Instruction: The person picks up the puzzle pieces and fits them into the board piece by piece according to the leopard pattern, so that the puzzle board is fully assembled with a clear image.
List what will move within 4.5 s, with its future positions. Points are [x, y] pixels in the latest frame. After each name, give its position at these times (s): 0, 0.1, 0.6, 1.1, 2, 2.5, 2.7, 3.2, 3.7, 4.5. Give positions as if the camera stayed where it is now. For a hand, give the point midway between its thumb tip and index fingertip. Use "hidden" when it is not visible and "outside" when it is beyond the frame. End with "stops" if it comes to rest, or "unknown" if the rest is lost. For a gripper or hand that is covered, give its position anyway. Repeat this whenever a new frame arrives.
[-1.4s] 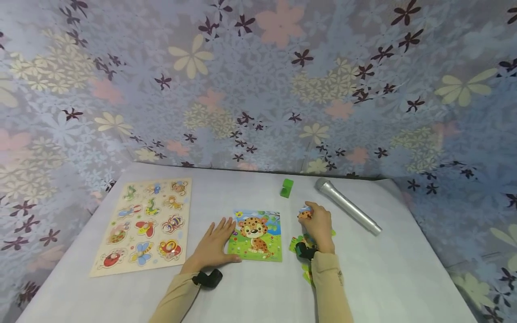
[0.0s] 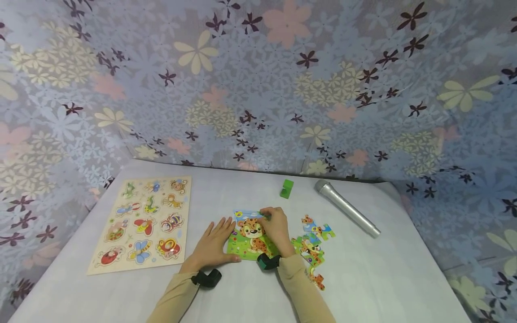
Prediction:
blue corner puzzle piece with sun: [308, 222] [308, 222] [308, 222] [309, 222] [289, 215] [250, 215] [242, 217] stops
right hand: [265, 215] [264, 217] [265, 215] [318, 214] [294, 213] [260, 211] [254, 214] [251, 214] [250, 213] [257, 219]

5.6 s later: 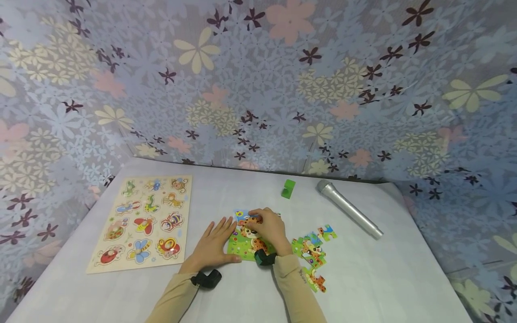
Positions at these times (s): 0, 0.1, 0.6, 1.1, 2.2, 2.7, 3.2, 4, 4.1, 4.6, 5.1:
blue-green edge puzzle piece with orange tab: [328, 232] [328, 232] [328, 232] [328, 232] [327, 232] [328, 229] [314, 227] [275, 229] stops
right hand: [253, 218] [253, 218] [254, 218] [253, 218] [338, 222] [334, 231] [320, 218] [278, 231] [277, 231] [274, 233] [308, 219]

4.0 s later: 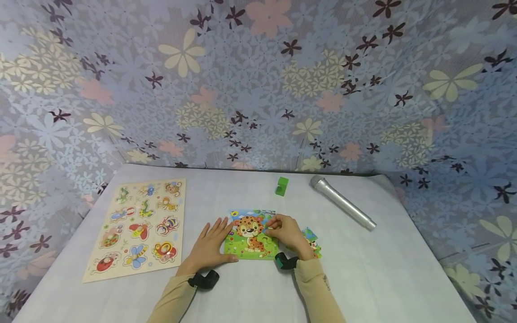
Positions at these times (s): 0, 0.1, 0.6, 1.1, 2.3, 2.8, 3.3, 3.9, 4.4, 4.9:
blue corner puzzle piece with branch: [309, 235] [309, 235] [309, 235] [309, 235] [309, 235] [310, 234] [312, 224] [269, 217] stops
right hand: [273, 228] [272, 228] [270, 230] [302, 215] [312, 227] [314, 235] [321, 217] [278, 207] [273, 213] [272, 214]

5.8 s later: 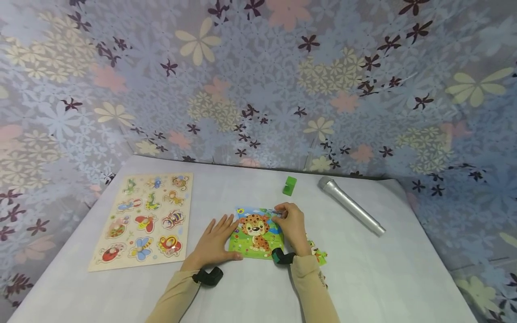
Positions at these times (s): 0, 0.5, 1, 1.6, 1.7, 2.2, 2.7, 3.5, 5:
green puzzle piece with purple flower: [307, 250] [307, 250] [307, 250] [307, 250] [307, 250] [307, 250] [309, 241] [255, 228] [243, 228]
right hand: [279, 213] [277, 214] [274, 217] [297, 208] [305, 212] [314, 235] [313, 236] [267, 222] [253, 220]

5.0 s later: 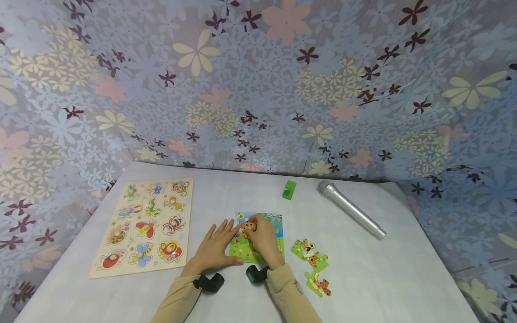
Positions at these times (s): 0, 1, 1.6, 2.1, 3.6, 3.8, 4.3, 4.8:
leopard face puzzle piece: [310, 251] [310, 251] [312, 250] [311, 240] [258, 234] stops
right hand: [253, 224] [305, 222] [317, 246] [317, 238] [268, 226] [267, 228] [265, 230] [290, 219]

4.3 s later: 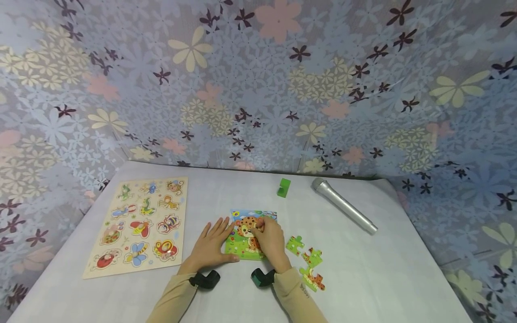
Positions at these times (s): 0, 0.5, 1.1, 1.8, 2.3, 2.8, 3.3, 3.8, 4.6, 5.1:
green grass corner puzzle piece: [295, 244] [295, 244] [295, 245] [293, 245] [269, 240] [240, 240] [234, 244] stops
right hand: [261, 227] [285, 216] [303, 237] [297, 236] [276, 232] [249, 230] [244, 233] [244, 236] [242, 243] [243, 244]

